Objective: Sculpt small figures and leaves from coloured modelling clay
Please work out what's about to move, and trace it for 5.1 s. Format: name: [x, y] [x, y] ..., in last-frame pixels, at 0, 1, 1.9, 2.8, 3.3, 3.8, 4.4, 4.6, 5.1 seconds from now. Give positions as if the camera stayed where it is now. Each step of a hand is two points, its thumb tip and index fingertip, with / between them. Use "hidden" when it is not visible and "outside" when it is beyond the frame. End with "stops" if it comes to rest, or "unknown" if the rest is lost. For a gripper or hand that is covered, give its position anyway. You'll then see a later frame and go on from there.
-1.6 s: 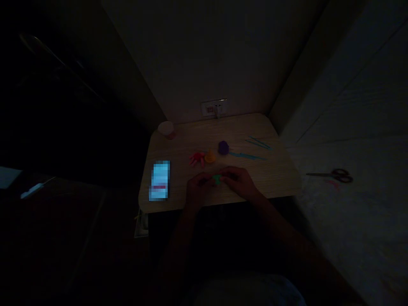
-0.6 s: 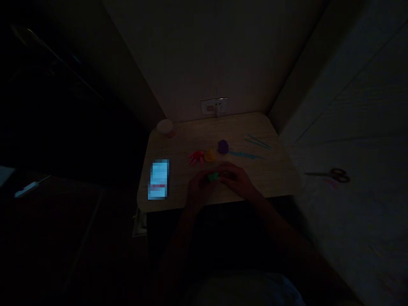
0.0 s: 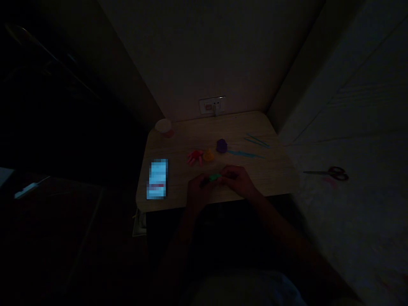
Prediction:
green clay strip: [214, 178] [214, 176] [214, 176] [220, 177] [223, 181] [222, 180] [221, 180] [219, 175] [210, 181]
left hand: [217, 180]/[214, 183] [217, 178]/[211, 177] [215, 179]/[210, 176] [223, 182]/[219, 172] [221, 179]/[215, 177] [224, 182]/[219, 178] [221, 180]/[216, 180] [215, 178]/[210, 178] [222, 182]/[218, 178]
right hand: [215, 180]/[220, 179] [214, 179]/[215, 176] [215, 178]/[215, 175] [225, 176]/[222, 174] [222, 187]/[221, 178] [223, 185]/[222, 179] [235, 172]/[232, 173] [248, 163]/[247, 161] [221, 186]/[217, 184]

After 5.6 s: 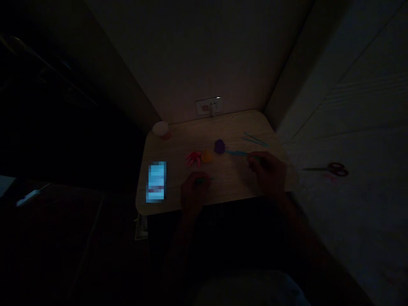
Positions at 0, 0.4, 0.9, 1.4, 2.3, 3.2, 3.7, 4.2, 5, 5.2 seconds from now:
green clay strip: [200, 181] hidden hidden hidden [213, 186] stops
small green clay piece: [263, 163] [229, 173] [225, 172] [222, 170] stops
left hand: [208, 180]/[206, 179] [212, 182]/[218, 180] [215, 183]/[218, 178] [218, 170]/[220, 168] [218, 170]/[217, 168] [219, 174]/[216, 170] [221, 175]/[215, 167] [220, 174]/[218, 172] stops
right hand: [254, 158]/[252, 157] [230, 173]/[224, 169] [226, 173]/[225, 175] [222, 170]/[222, 158] [218, 173]/[219, 168] stops

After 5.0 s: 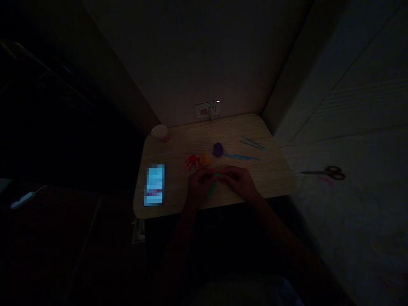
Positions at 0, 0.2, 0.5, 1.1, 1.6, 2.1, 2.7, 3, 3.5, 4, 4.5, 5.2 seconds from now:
left hand: [218, 177]/[215, 175] [218, 177]/[214, 175] [220, 178]/[214, 178] [218, 173]/[214, 186] [215, 173]/[214, 187] [216, 173]/[213, 182] [227, 180]/[224, 170] [226, 180]/[222, 170] [218, 175]/[218, 175] [224, 180]/[220, 183] [221, 179]/[218, 173] [218, 176]/[216, 175]
right hand: [219, 177]/[218, 175] [219, 177]/[218, 173] [218, 178]/[217, 175] [214, 184]/[215, 181] [224, 170]/[221, 183] [220, 177]/[222, 175] [220, 177]/[219, 161] [221, 177]/[218, 163] [224, 169]/[219, 166] [220, 177]/[218, 176] [221, 173]/[222, 174] [219, 177]/[219, 173]

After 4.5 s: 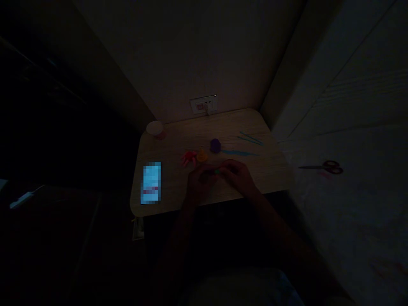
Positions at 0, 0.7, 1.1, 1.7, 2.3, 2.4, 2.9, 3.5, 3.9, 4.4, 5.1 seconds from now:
small green clay piece: [217, 172] [217, 170] [217, 170] [218, 173] [217, 170] [218, 171] [217, 171] [218, 173] [230, 177] hidden hidden
left hand: [219, 175]/[216, 170] [215, 173]/[214, 171] [216, 174]/[215, 171] [216, 174]/[211, 171] [215, 172]/[212, 165] [214, 172]/[214, 167] [216, 173]/[215, 168] [216, 173]/[215, 172] [211, 169]/[211, 167] [212, 170]/[214, 171] [214, 171]/[216, 173]
right hand: [218, 170]/[219, 170] [216, 174]/[216, 169] [218, 171]/[217, 169] [218, 172]/[214, 172] [218, 173]/[215, 166] [219, 171]/[218, 167] [218, 172]/[218, 170] [217, 173]/[218, 170] [233, 175]/[229, 172] [224, 196]/[227, 171] [218, 196]/[226, 167]

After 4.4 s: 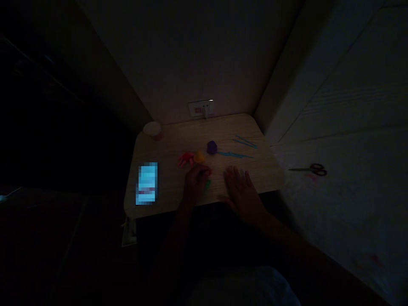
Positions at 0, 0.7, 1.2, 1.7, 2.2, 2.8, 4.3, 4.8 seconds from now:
left hand: [208, 172]/[210, 172] [211, 173]/[212, 174] [211, 173]/[213, 174] [211, 173]/[213, 174] [211, 173]/[213, 175] [211, 173]/[213, 174] [223, 174]/[220, 173] [220, 168]/[218, 170]
right hand: [220, 197]/[223, 172] [214, 197]/[222, 169] [222, 209]/[225, 180] [216, 205]/[220, 175] [217, 211]/[218, 179] [218, 205]/[217, 178] [223, 171]/[222, 171] [225, 172]/[222, 169]

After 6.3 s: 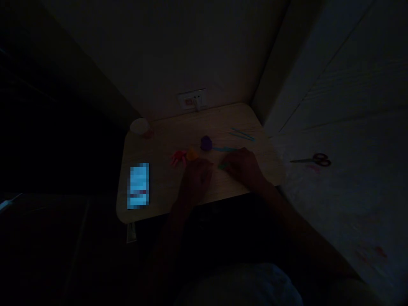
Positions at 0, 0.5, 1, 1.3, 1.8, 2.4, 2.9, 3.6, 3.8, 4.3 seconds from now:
blue plastic sculpting knife: [226, 150] [226, 150] [224, 150] [224, 153] [224, 156] [235, 156] [230, 162] stops
left hand: [212, 170]/[216, 166] [221, 182]/[228, 169] [222, 183]/[228, 170] [217, 181]/[224, 170] [219, 180]/[226, 169] [219, 178]/[224, 167] [217, 170]/[222, 164] [217, 174]/[224, 168] [215, 171]/[220, 163] [218, 175]/[224, 168]
right hand: [224, 167]/[221, 165] [238, 154]/[236, 151] [233, 150]/[233, 150] [233, 149]/[234, 149] [235, 156]/[233, 155] [241, 156]/[237, 156] [230, 152]/[233, 157] [228, 154]/[232, 155] [233, 150]/[235, 153] [232, 151]/[234, 156]

